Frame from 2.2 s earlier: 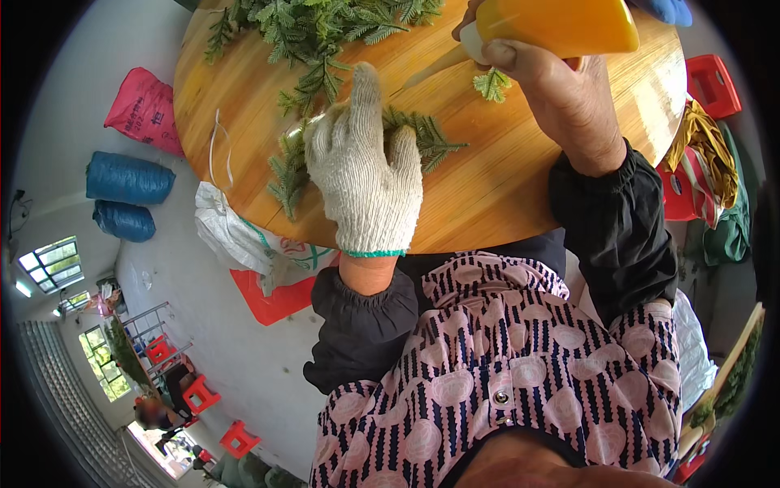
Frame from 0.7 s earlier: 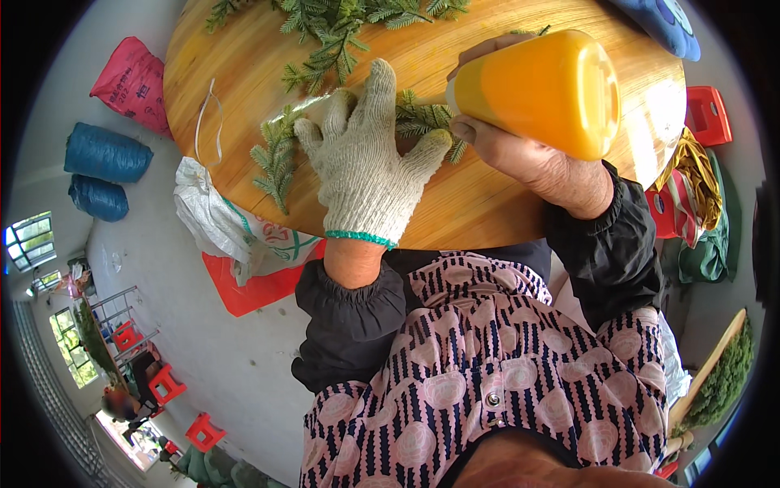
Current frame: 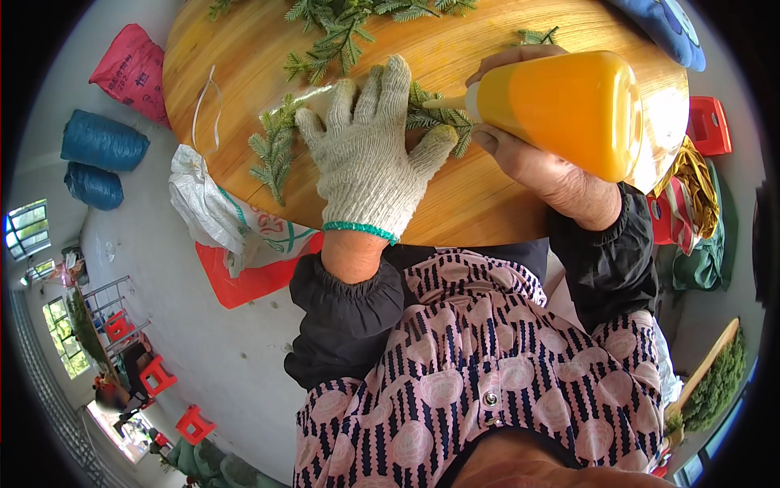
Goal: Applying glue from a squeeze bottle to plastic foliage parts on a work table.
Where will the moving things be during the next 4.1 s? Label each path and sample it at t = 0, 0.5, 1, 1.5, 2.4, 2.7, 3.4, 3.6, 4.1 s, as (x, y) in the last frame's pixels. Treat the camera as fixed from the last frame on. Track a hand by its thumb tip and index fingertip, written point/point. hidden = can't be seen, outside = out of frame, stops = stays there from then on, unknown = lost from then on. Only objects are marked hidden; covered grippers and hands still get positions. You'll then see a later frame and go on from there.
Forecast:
yellow glue squeeze bottle: (555, 112) (569, 127) (586, 142) (608, 151) (652, 147) (654, 142) (665, 141) (648, 124) (654, 140)
green plastic fir sprig: (429, 113) (432, 111) (428, 111) (426, 113) (425, 113) (411, 122) hidden hidden hidden
green plastic fir sprig: (274, 149) (274, 149) (274, 149) (274, 149) (274, 149) (274, 149) (157, 255) hidden hidden
left hand: (440, 136)/(392, 64) (444, 135)/(391, 63) (438, 135)/(393, 60) (430, 134)/(389, 62) (426, 133)/(392, 61) (401, 146)/(390, 108) (168, 260)/(160, 252) (193, 255)/(194, 246) (341, 65)/(325, 21)
right hand: (489, 134)/(482, 109) (510, 147)/(505, 111) (527, 163)/(524, 114) (549, 168)/(549, 118) (604, 148)/(601, 108) (633, 135)/(623, 104) (650, 136)/(629, 106) (633, 122)/(613, 92) (638, 133)/(624, 108)

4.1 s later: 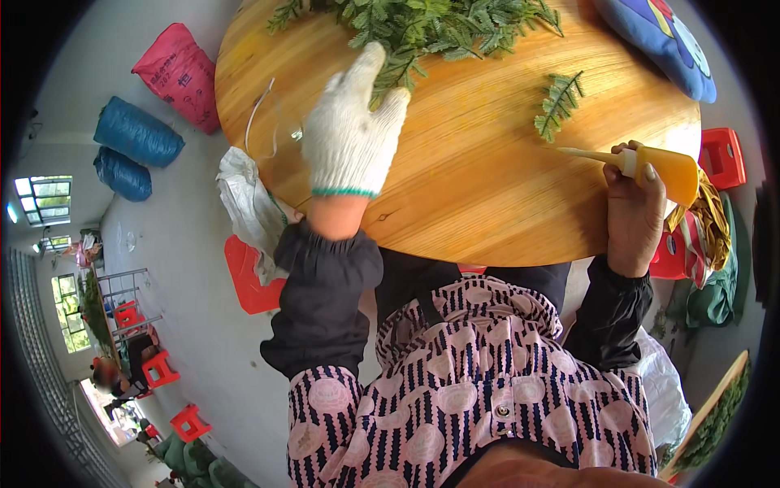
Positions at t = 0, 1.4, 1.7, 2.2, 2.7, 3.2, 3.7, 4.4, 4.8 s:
yellow glue squeeze bottle: (664, 173) (574, 60) (580, 71) (508, 82) (503, 75) (497, 74) (499, 71) (481, 74) (473, 78)
green plastic fir sprig: hidden (395, 111) (401, 117) (410, 113) (416, 113) (408, 111) stops
left hand: (389, 95)/(376, 53) (377, 115)/(372, 50) (383, 122)/(383, 63) (399, 118)/(358, 62) (402, 118)/(387, 53) (399, 119)/(366, 58) (395, 110)/(379, 50) (404, 112)/(369, 52) (406, 115)/(379, 67)
right hand: (649, 167)/(637, 144) (508, 78)/(521, 42) (537, 69)/(531, 49) (443, 117)/(445, 78) (440, 104)/(444, 84) (431, 109)/(443, 88) (432, 108)/(442, 83) (419, 124)/(412, 110) (490, 72)/(441, 59)

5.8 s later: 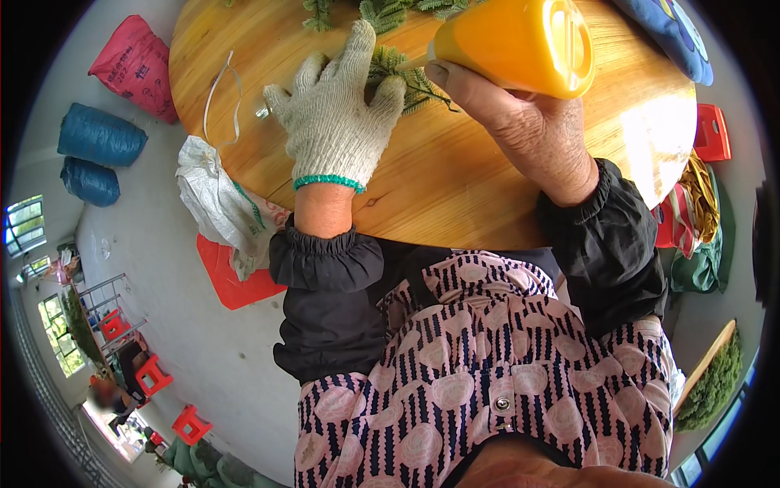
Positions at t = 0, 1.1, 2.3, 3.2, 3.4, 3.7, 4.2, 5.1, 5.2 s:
yellow glue squeeze bottle: (514, 45) (547, 59) (583, 70) hidden (750, 167) (746, 153) (654, 81) (539, 53) (537, 54)
green plastic fir sprig: (583, 68) (583, 68) (583, 68) (583, 68) (595, 83) (532, 83) (433, 95) stops
green plastic fir sprig: (403, 76) (404, 77) (404, 83) (533, 38) (613, 52) (640, 82) stops
left hand: (384, 84)/(363, 27) (382, 83)/(366, 30) (379, 87)/(361, 31) (445, 41)/(431, 7) (569, 43)/outside (473, 82)/(491, 36) (398, 78)/(393, 25) (419, 97)/(385, 41) (418, 98)/(384, 43)
right hand: (521, 50)/(466, 16) (470, 112)/(469, 34) (507, 121)/(529, 24) unknown

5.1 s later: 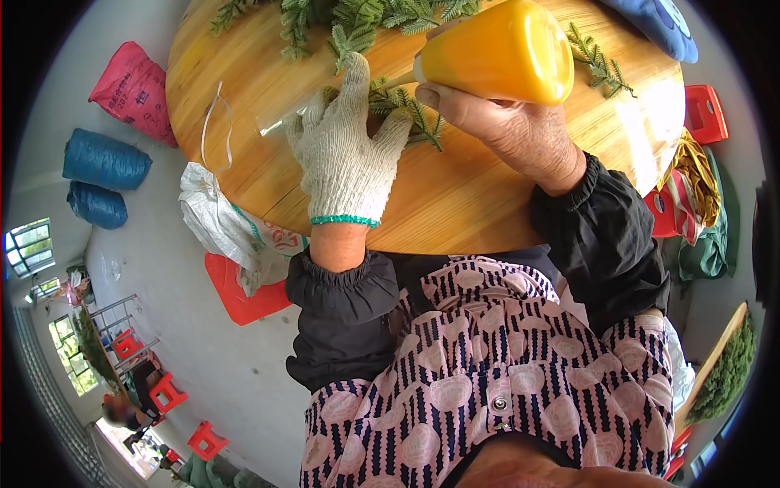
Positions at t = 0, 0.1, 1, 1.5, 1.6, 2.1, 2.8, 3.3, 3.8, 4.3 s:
yellow glue squeeze bottle: (497, 55) (496, 56) (525, 72) (534, 81) (540, 82) (555, 89) (581, 98) (598, 103) (665, 87) (676, 86)
green plastic fir sprig: (402, 110) (402, 111) (410, 110) (407, 111) (407, 112) (405, 113) (402, 117) (404, 118) (402, 110) (525, 100)
left hand: (396, 112)/(357, 62) (395, 114)/(357, 64) (410, 129)/(373, 67) (406, 131)/(370, 69) (407, 132)/(371, 70) (405, 133)/(371, 71) (397, 132)/(368, 73) (399, 132)/(367, 74) (408, 125)/(371, 65) (333, 54)/(276, 30)
right hand: (433, 135)/(418, 98) (434, 136)/(417, 96) (479, 141)/(453, 76) (461, 129)/(459, 117) (462, 123)/(461, 108) (524, 174)/(493, 62) (566, 172)/(543, 44) (591, 185)/(567, 33) (616, 114)/(614, 38) (681, 131)/(633, 39)

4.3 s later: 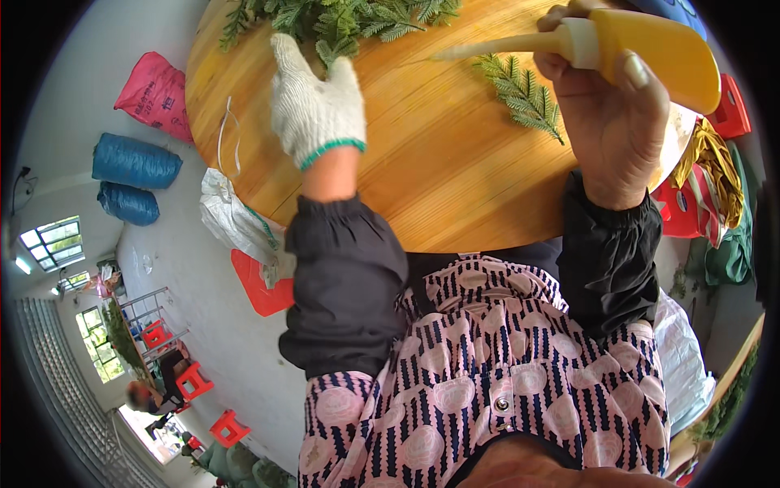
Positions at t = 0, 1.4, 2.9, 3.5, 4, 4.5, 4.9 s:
yellow glue squeeze bottle: (646, 55) (531, 16) (476, 18) (476, 12) (468, 13) (468, 21) (484, 22)
green plastic fir sprig: hidden (395, 74) (413, 77) stops
left hand: (336, 62)/(282, 44) (396, 89)/(356, 44) (409, 87)/(372, 26) (416, 87)/(366, 28) (409, 81)/(362, 26) (403, 88)/(357, 32) (405, 94)/(370, 31)
right hand: (654, 106)/(592, 12) (455, 44)/outside (420, 61)/(423, 24) (454, 46)/(419, 25) (412, 62)/(422, 7) (415, 75)/(419, 10) (425, 67)/(435, 7)

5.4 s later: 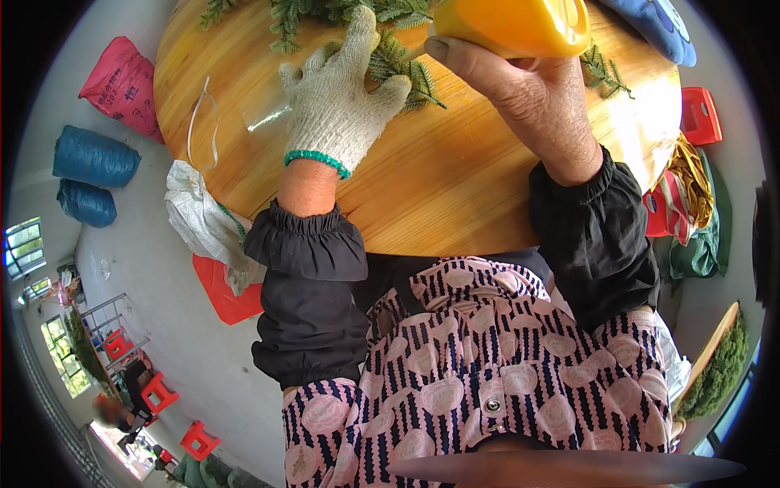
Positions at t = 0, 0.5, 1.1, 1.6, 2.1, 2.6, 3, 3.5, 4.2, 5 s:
yellow glue squeeze bottle: (512, 24) (521, 31) (526, 39) (550, 45) (540, 43) (565, 40) (553, 38) (549, 38) (553, 42) (583, 57)
green plastic fir sprig: (403, 68) (404, 70) (404, 76) (403, 74) (411, 73) (416, 67) (426, 76) (417, 75) stops
left hand: (391, 83)/(368, 13) (391, 86)/(374, 20) (391, 83)/(386, 27) (386, 83)/(380, 26) (388, 76)/(377, 24) (393, 73)/(386, 17) (409, 69)/(422, 30) (406, 88)/(411, 38) stops
right hand: (462, 47)/outside (485, 46)/outside (550, 9)/outside (480, 80)/(498, 3) (475, 73)/outside (497, 27)/outside (479, 57)/outside (483, 65)/outside (535, 22)/outside (517, 79)/(534, 11)

